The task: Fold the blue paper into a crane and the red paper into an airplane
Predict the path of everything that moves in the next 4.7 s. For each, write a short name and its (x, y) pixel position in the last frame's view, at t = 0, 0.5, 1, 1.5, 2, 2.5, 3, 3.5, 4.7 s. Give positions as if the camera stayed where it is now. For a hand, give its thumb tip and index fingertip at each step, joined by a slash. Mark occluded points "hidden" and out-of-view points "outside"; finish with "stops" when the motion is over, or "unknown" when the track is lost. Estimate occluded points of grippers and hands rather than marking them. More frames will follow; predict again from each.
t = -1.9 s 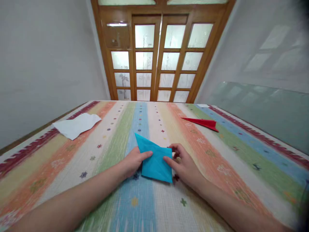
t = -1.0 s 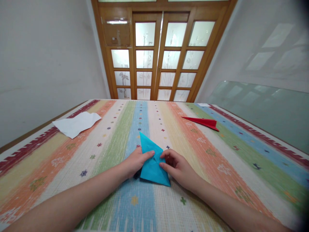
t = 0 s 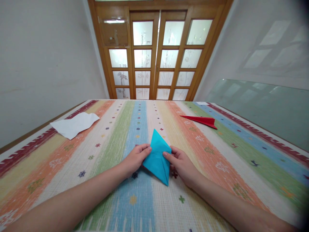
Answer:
blue origami paper: (158, 158) (160, 159) (163, 156) (164, 156) (164, 156) (163, 156) (164, 155) (163, 160) (162, 158)
left hand: (153, 148)/(157, 149) (155, 154)/(154, 149) (149, 144)/(153, 147) (155, 152)/(155, 144) (158, 156)/(150, 156) (155, 152)/(151, 157) (157, 156)/(153, 150) (147, 159)/(157, 158) (157, 156)/(155, 142)
right hand: (163, 152)/(162, 153) (162, 156)/(159, 152) (166, 149)/(162, 150) (164, 151)/(161, 153) (165, 151)/(163, 151) (161, 154)/(163, 155) (162, 154)/(162, 152) (163, 155)/(162, 151) (159, 157)/(158, 157)

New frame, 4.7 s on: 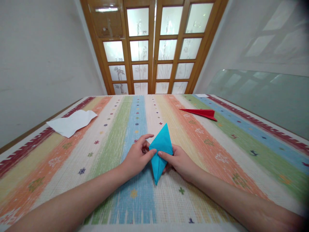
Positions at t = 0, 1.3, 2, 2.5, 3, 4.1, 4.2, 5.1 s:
blue origami paper: (161, 151) (172, 138) (172, 140) (172, 140) (170, 138) (157, 132) (154, 132) (167, 172)
left hand: (157, 150)/(154, 136) (158, 158)/(159, 151) (147, 151)/(150, 152) (149, 155)/(152, 146) (148, 146)/(151, 140) (140, 132)/(140, 130) (137, 129)/(137, 127) (150, 143)/(150, 143)
right hand: (158, 151)/(157, 151) (174, 135)/(172, 136) (172, 141)/(169, 139) (172, 141)/(169, 139) (170, 142)/(168, 139) (171, 139)/(166, 132) (179, 132)/(169, 130) (162, 153)/(164, 152)

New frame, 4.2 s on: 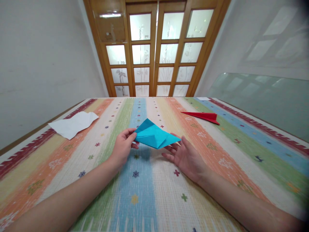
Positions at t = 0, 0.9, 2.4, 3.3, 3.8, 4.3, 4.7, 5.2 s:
blue origami paper: (155, 135) (168, 177) (168, 178) (157, 148) (165, 149) (167, 142) (166, 147) (168, 145)
left hand: (138, 133)/(138, 130) (151, 147)/(152, 146) (153, 149)/(155, 149) (136, 131)/(137, 133) (142, 135)/(143, 138) (155, 148)/(153, 140) (163, 163)/(156, 141) (164, 167)/(157, 142)
right hand: (181, 136)/(171, 134) (163, 157)/(166, 157) (170, 168)/(160, 167) (191, 169)/(159, 149) (165, 172)/(153, 149) (168, 145)/(163, 145) (165, 148)/(165, 156) (164, 148)/(166, 156)

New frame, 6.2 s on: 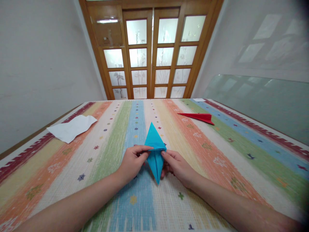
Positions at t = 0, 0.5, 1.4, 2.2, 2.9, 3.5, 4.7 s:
left hand: (149, 152)/(154, 149) (148, 156)/(157, 155) (156, 155)/(153, 160) (149, 145)/(147, 154) (149, 148)/(152, 148) (144, 148)/(148, 147) (152, 154)/(150, 139)
right hand: (160, 152)/(157, 161) (161, 151)/(157, 159) (161, 151)/(159, 160) (162, 150)/(156, 156) (164, 147)/(159, 154) (163, 152)/(160, 145) (162, 154)/(162, 147)

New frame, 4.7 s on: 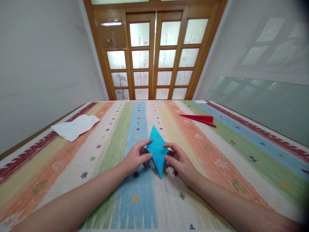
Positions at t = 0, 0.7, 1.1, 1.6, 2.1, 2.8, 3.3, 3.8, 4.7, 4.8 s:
blue origami paper: (158, 151) (158, 151) (159, 151) (157, 154) (162, 156) (157, 153) (158, 157) (156, 164) (155, 168) (154, 170)
left hand: (154, 154)/(152, 139) (150, 157)/(153, 139) (148, 157)/(155, 143) (150, 150)/(155, 145) (155, 153)/(159, 147) (149, 145)/(152, 145) (155, 153)/(151, 138) (158, 157)/(154, 139) (163, 162)/(159, 156) (164, 165)/(160, 157)
right hand: (164, 154)/(164, 147) (168, 157)/(165, 146) (168, 153)/(168, 147) (164, 154)/(167, 153) (166, 148)/(161, 146) (169, 147)/(160, 152) (163, 151)/(159, 145) (160, 160)/(160, 142) (157, 166)/(156, 144) (156, 168)/(155, 144)

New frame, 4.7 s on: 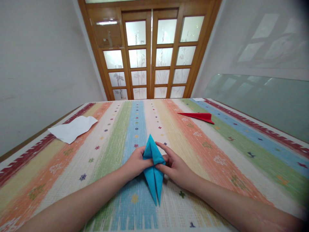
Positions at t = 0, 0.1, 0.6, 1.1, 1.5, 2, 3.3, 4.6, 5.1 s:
blue origami paper: (154, 168) (153, 170) (152, 172) (152, 170) (152, 170) (156, 176) (157, 165) stops
left hand: (162, 162)/(158, 156) (163, 164)/(159, 156) (162, 163)/(158, 160) (148, 143)/(153, 151) (153, 148)/(151, 156) (156, 150)/(147, 162) (152, 162)/(154, 162) unknown
right hand: (156, 165)/(155, 144) (155, 168)/(154, 144) (155, 170)/(155, 143) (155, 169)/(155, 142) (154, 166)/(150, 159) (151, 176)/(155, 177) (163, 165)/(158, 154) (164, 173)/(163, 173) (162, 166)/(161, 168)

